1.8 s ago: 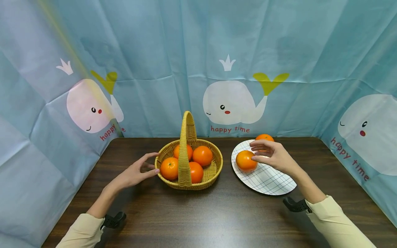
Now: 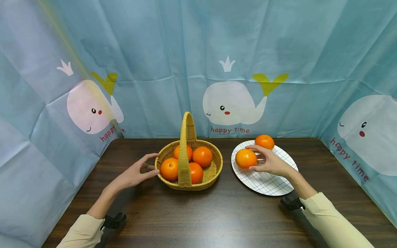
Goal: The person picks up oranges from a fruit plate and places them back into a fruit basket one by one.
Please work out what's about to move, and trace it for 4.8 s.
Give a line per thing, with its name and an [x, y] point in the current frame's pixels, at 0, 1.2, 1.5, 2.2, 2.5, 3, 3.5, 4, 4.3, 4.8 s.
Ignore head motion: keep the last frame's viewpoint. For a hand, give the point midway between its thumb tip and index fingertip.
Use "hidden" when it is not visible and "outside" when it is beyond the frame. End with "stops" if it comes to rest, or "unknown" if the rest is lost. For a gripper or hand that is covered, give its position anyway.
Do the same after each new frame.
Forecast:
orange: [246, 159] [240, 151] [238, 149] [229, 149] [225, 150] [216, 151] [209, 152] [203, 152] [201, 152] [196, 153]
right hand: [245, 160] [239, 152] [237, 151] [228, 150] [224, 150] [215, 150] [207, 152] [201, 152] stops

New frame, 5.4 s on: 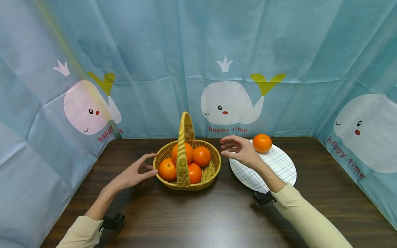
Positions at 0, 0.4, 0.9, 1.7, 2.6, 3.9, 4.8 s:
orange: [262, 143] [262, 143] [262, 143] [262, 143] [261, 143] [248, 139] [230, 145]
right hand: [219, 149] [236, 150] [265, 148] [267, 141] [259, 141] [247, 140] [228, 145]

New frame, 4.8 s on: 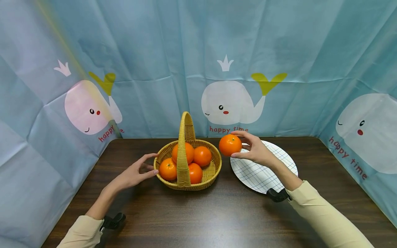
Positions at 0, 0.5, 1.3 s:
orange: [230, 145] [222, 150] [214, 157]
right hand: [228, 145] [220, 150] [212, 157]

